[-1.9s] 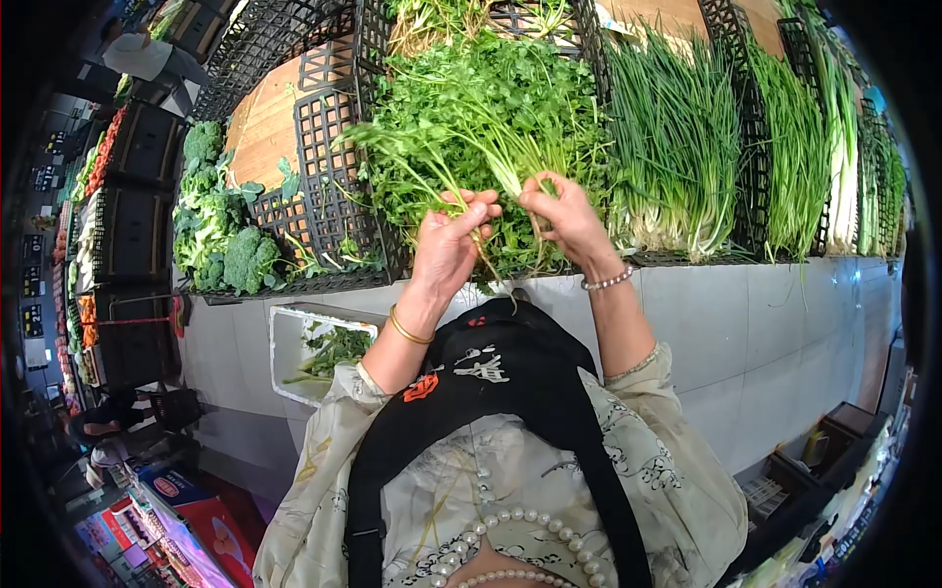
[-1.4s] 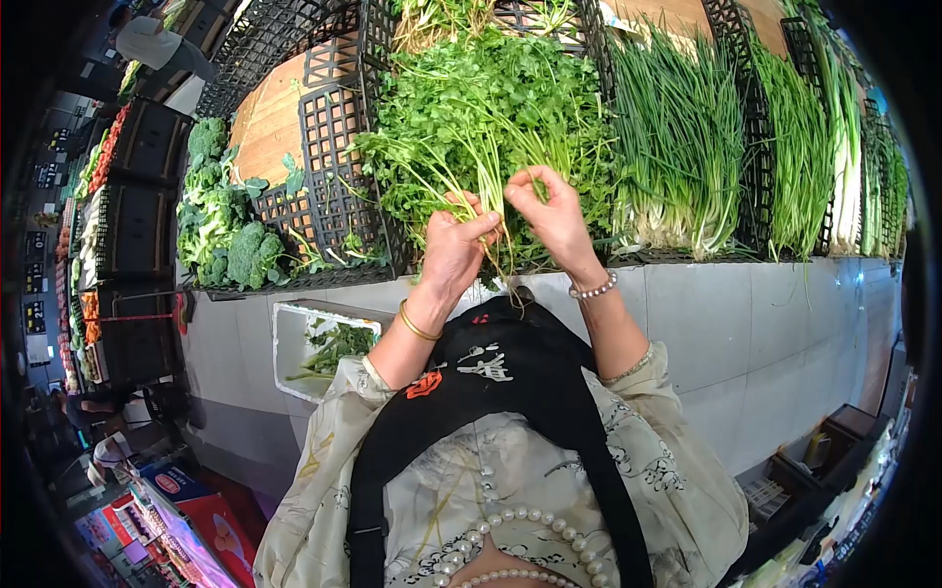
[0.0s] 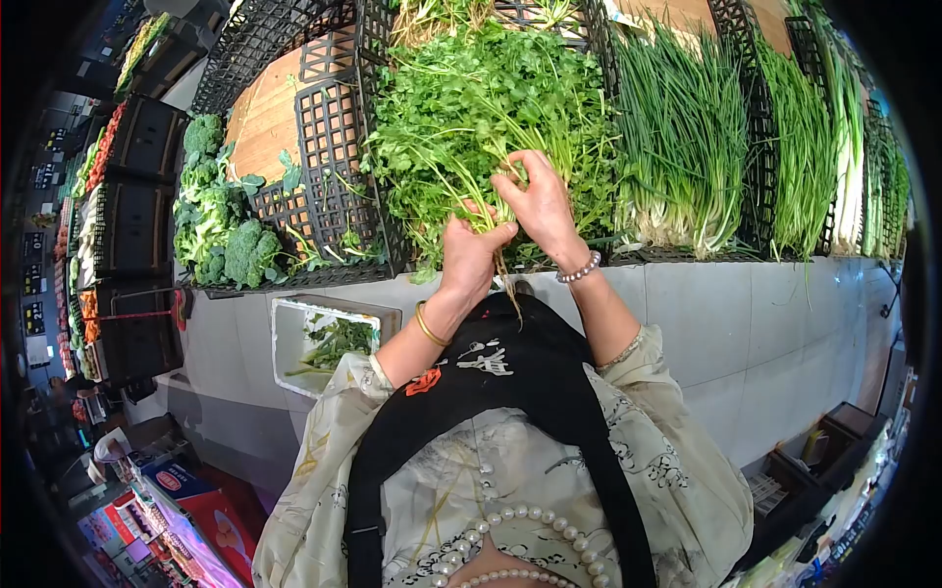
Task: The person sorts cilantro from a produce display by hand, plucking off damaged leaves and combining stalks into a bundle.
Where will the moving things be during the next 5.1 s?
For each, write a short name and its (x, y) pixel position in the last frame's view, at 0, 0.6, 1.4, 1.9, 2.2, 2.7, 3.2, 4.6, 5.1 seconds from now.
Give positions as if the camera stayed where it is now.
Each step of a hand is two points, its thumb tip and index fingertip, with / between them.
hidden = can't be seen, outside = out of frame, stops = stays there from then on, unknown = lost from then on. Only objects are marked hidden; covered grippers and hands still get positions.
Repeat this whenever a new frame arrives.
cilantro bundle: (459, 191) (478, 190) (476, 184) (456, 179) (442, 188) (432, 195) (429, 188) (411, 182) (408, 188)
wilted cilantro sprigs: hidden hidden (566, 184) (590, 200) (514, 220) (480, 240) hidden hidden (547, 209)
left hand: (511, 224)/(481, 211) (499, 212)/(495, 205) (486, 208)/(484, 209) (462, 206)/(464, 199) (444, 225)/(454, 212) (437, 233)/(441, 223) (443, 209)/(460, 205) (404, 196)/(435, 180) (414, 216)/(430, 211)
right hand: (498, 176)/(509, 167) (543, 170)/(548, 169) (582, 157)/(588, 157) (588, 174)/(588, 168) (499, 198)/(508, 197) (469, 205)/(464, 217) (496, 216)/(496, 223) (458, 276)/(461, 269) (553, 181)/(547, 195)

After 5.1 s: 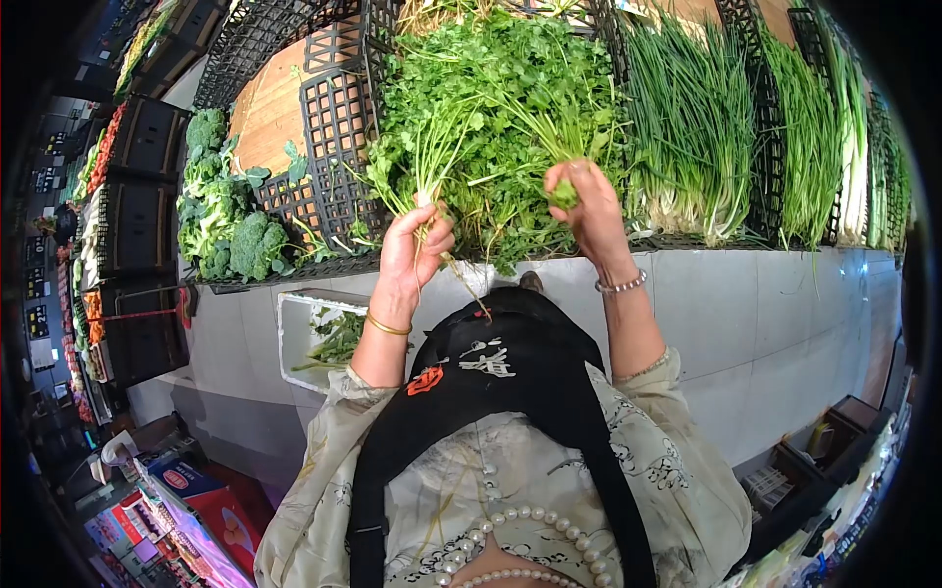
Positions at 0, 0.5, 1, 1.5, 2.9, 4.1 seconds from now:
cilantro bundle: (419, 173) (433, 215) (417, 194) (394, 185) (462, 163) (457, 160)
small cluster of rooted cilantro stalks: (568, 138) (568, 138) (568, 138) (568, 138) (535, 147) (539, 128)
wilted cilantro sprigs: (562, 193) (479, 203) (486, 201) (615, 136) hidden (545, 158)
left hand: (426, 201)/(442, 196) (460, 252)/(458, 240) (432, 208)/(443, 205) (402, 205)/(411, 196) (493, 181)/(481, 170) (483, 184)/(474, 170)
right hand: (568, 165)/(561, 179) (457, 184)/(464, 190) (484, 227)/(487, 226) (591, 164)/(595, 162) (526, 173)/(525, 180) (530, 170)/(526, 167)

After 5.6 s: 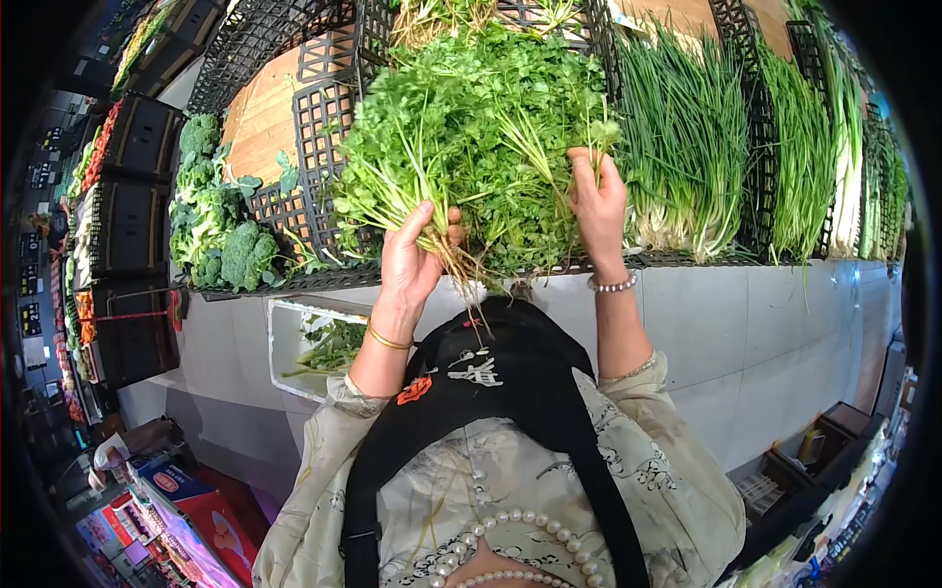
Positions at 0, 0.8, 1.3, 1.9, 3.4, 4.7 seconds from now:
cilantro bundle: (408, 191) (434, 187) (442, 182) (434, 183) (423, 185) (403, 171)
small cluster of rooted cilantro stalks: (530, 150) (484, 150) hidden hidden hidden hidden
wilted cilantro sprigs: (598, 144) (543, 175) (508, 196) (501, 169) (522, 143) (567, 132)
left hand: (426, 205)/(436, 203) (473, 204)/(476, 192) (474, 205)/(466, 187) (477, 216)/(463, 191) (474, 212)/(449, 189) (418, 201)/(438, 192)
right hand: (579, 160)/(568, 161) (508, 199)/(500, 209) (488, 208)/(492, 210) (483, 194)/(491, 175) (491, 162)/(499, 164) (553, 151)/(545, 146)

